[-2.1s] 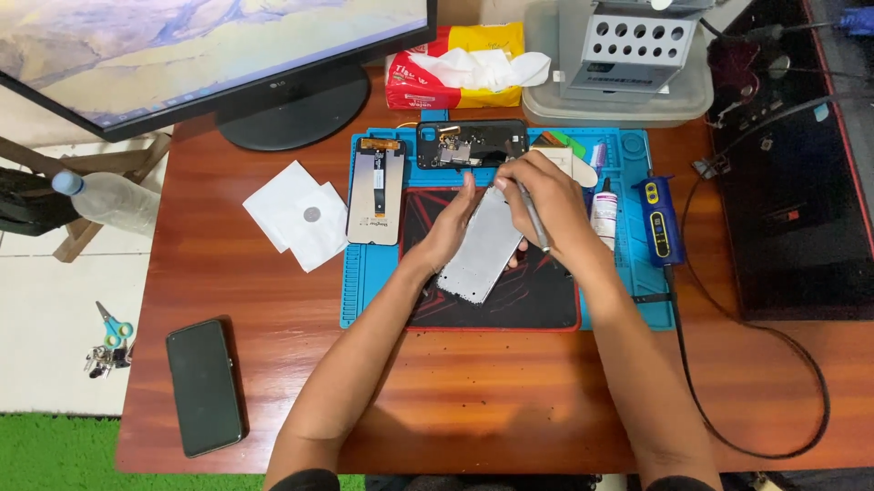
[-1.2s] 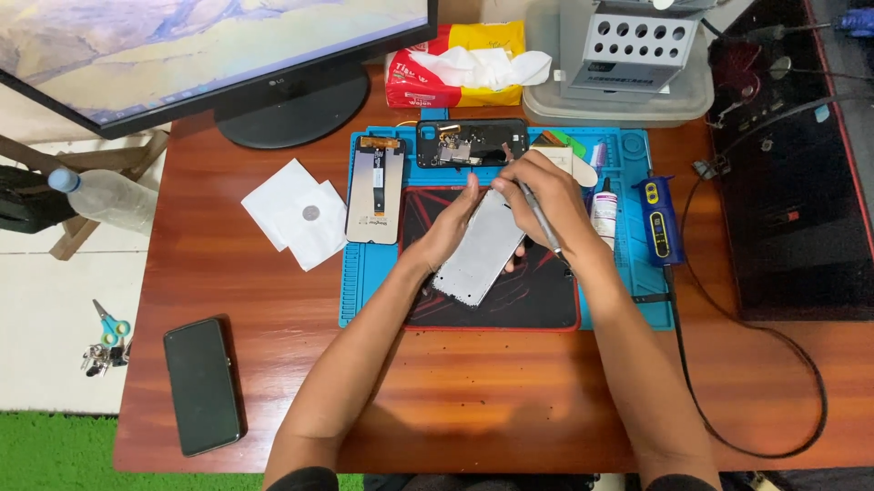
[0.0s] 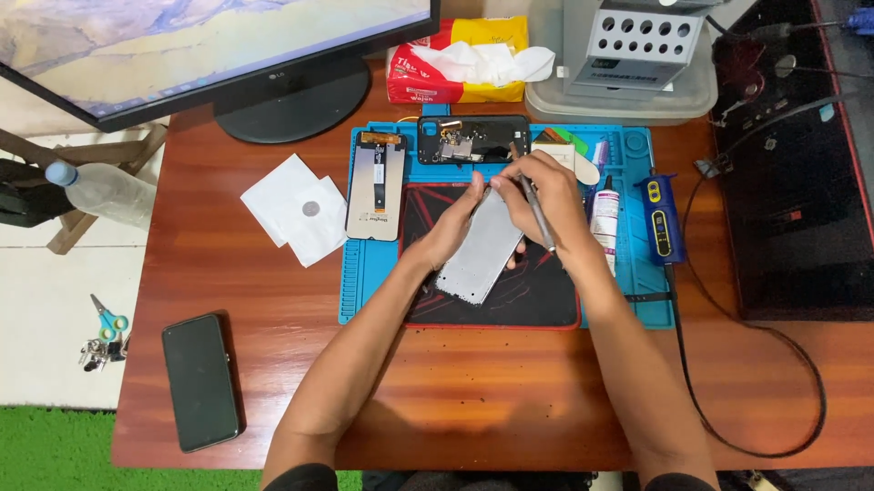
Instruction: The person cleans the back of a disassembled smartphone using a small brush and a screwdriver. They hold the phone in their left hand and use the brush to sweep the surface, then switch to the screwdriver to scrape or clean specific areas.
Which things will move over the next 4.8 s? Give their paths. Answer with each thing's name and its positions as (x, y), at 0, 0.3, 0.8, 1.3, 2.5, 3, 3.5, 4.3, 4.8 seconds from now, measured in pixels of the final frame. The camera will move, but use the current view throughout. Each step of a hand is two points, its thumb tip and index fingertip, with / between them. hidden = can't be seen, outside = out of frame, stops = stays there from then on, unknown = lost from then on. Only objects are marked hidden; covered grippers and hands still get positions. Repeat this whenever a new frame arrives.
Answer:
silver phone frame: (482, 245) (483, 237) (478, 231) (458, 206) (465, 213) (468, 214) (470, 218) (474, 227) (474, 230)
thin metal scraping tool: (534, 203) (545, 200) (514, 222) (507, 247) (473, 260) stops
purple toothbrush: (598, 164) (598, 164) (598, 164) (598, 164) (580, 207) (584, 162) (508, 179) (478, 186) (467, 193)
left hand: (483, 178)/(523, 192) (454, 172)/(519, 187) (443, 170)/(462, 168) (423, 158)/(472, 158) (429, 157)/(490, 169) (434, 158)/(483, 152) (436, 156)/(495, 168) (440, 160)/(504, 170) (437, 158)/(462, 153)
right hand: (500, 178)/(499, 176) (522, 159)/(506, 154) (487, 183)/(485, 170) (518, 220)/(508, 202) (601, 165)/(604, 171) (631, 139)/(632, 134) (539, 194)/(537, 183) (541, 205)/(526, 188) (520, 203)/(509, 195)

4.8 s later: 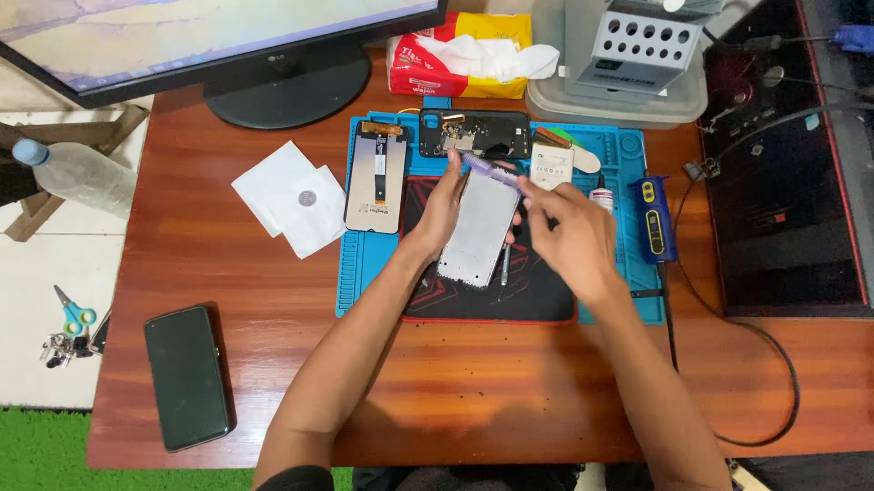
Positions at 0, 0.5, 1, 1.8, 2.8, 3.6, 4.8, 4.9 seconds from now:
purple toothbrush: (515, 183) (476, 150) (475, 163) (454, 184) (467, 187) (539, 162) (566, 217) (570, 216)
left hand: (448, 152)/(469, 149) (469, 148)/(492, 155) (462, 164)/(485, 163) (475, 156)/(494, 151) (479, 161)/(498, 157) (446, 150)/(516, 162) (465, 156)/(512, 165) (470, 160)/(516, 170)
right hand: (531, 200)/(521, 192) (489, 167)/(495, 166) (498, 176)/(497, 165) (499, 179)/(499, 174) (495, 174)/(497, 177) (550, 179)/(542, 171) (576, 228)/(576, 220) (580, 226)/(579, 217)

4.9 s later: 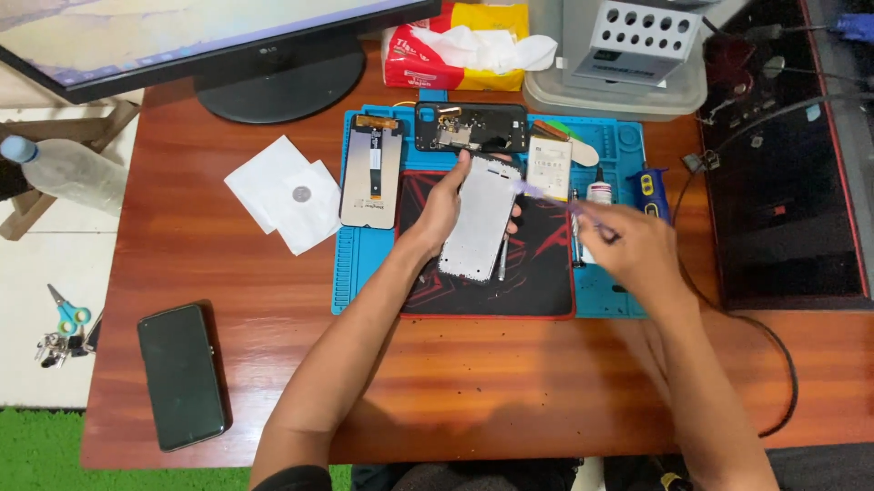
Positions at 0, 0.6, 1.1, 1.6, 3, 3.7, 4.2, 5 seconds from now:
silver phone frame: (479, 218) (479, 216) (478, 213) (475, 213) (464, 187) (452, 175) (458, 176) (441, 165)
purple toothbrush: (565, 206) (560, 226) (554, 240) (556, 231) (546, 247) (535, 252) (546, 227) (529, 252)
left hand: (465, 151)/(511, 161) (463, 151)/(506, 155) (457, 156)/(499, 159) (456, 148)/(499, 151) (427, 114)/(487, 118) (396, 112)/(466, 121) (400, 112)/(474, 122) (371, 120)/(447, 110)
right hand: (577, 217)/(576, 208) (581, 242)/(572, 228) (572, 252)/(563, 242) (570, 251)/(563, 235) (557, 260)/(552, 243) (547, 271)/(540, 257) (552, 254)/(552, 244) (534, 274)/(533, 264)

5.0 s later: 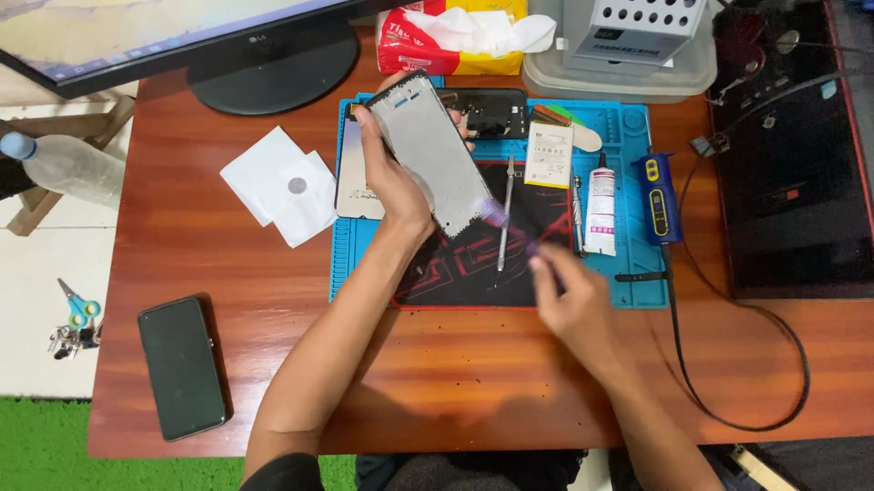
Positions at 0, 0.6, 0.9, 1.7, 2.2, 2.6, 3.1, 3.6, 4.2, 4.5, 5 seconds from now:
silver phone frame: (430, 154) (446, 158) (449, 164) (475, 187) (478, 207) (463, 210) (453, 202) (444, 197) (446, 199) (447, 201) (447, 207)
purple toothbrush: (526, 243) (490, 251) (490, 249) (507, 213) (530, 163) (523, 172) (531, 183) (567, 176) (562, 187) (540, 186) (560, 182)
left hand: (356, 108)/(435, 97) (382, 110)/(428, 71) (377, 107)/(440, 85) (430, 106)/(489, 101) (448, 112)/(524, 142) (452, 109)/(513, 166) (451, 121)/(502, 146) (446, 113)/(496, 140) (450, 115)/(499, 138) (454, 123)/(502, 145) (462, 122)/(505, 161)
right hand: (531, 265)/(530, 255) (508, 276)/(496, 247) (506, 267)/(489, 254) (523, 238)/(512, 219) (549, 178)/(539, 159) (537, 186)/(535, 171) (549, 198)/(549, 186) (579, 196)/(577, 185) (573, 207)/(571, 194) (557, 201)/(555, 189) (572, 201)/(571, 188)

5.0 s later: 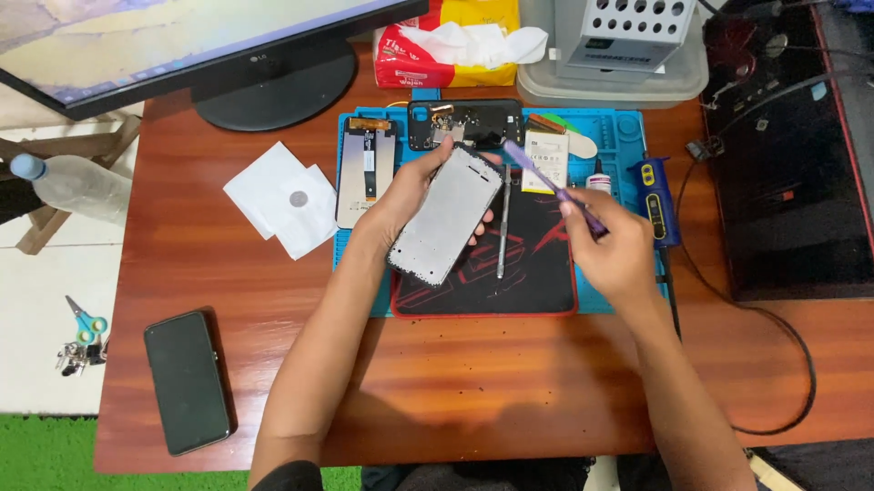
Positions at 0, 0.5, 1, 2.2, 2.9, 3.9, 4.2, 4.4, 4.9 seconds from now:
silver phone frame: (445, 215) (451, 221) (461, 236) (449, 213) (449, 212) (476, 242) stops
purple toothbrush: (556, 188) (569, 176) (520, 159) (539, 155) (550, 175) (504, 153) (502, 156) stops
left hand: (457, 133)/(500, 170) (465, 138)/(510, 176) (487, 170)/(514, 195) (454, 131)/(500, 159) (449, 130)/(503, 162) (475, 156)/(507, 184) (474, 151)/(499, 176) (482, 150)/(501, 174) (482, 153)/(525, 223)
right hand: (568, 207)/(566, 194) (581, 196)/(580, 191) (505, 191)/(521, 183) (559, 166)/(554, 177) (574, 184)/(571, 194) (511, 173)/(511, 182) (515, 177)/(510, 183) (506, 173)/(512, 183) (505, 176)/(507, 185)

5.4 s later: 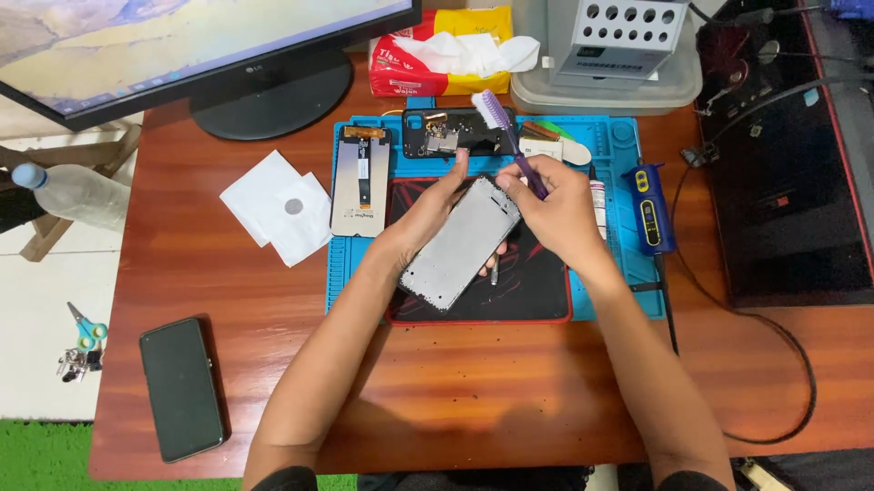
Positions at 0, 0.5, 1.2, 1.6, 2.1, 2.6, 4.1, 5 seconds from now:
purple toothbrush: (513, 146) (489, 161) (502, 152) (517, 151) (526, 146) (508, 160) (474, 216) (485, 195)
left hand: (477, 163)/(513, 200) (487, 159)/(516, 189) (446, 145)/(508, 183) (476, 148)/(506, 192) (469, 153)/(502, 196) (477, 162)/(509, 202) (472, 156)/(483, 162) (472, 162)/(500, 206)

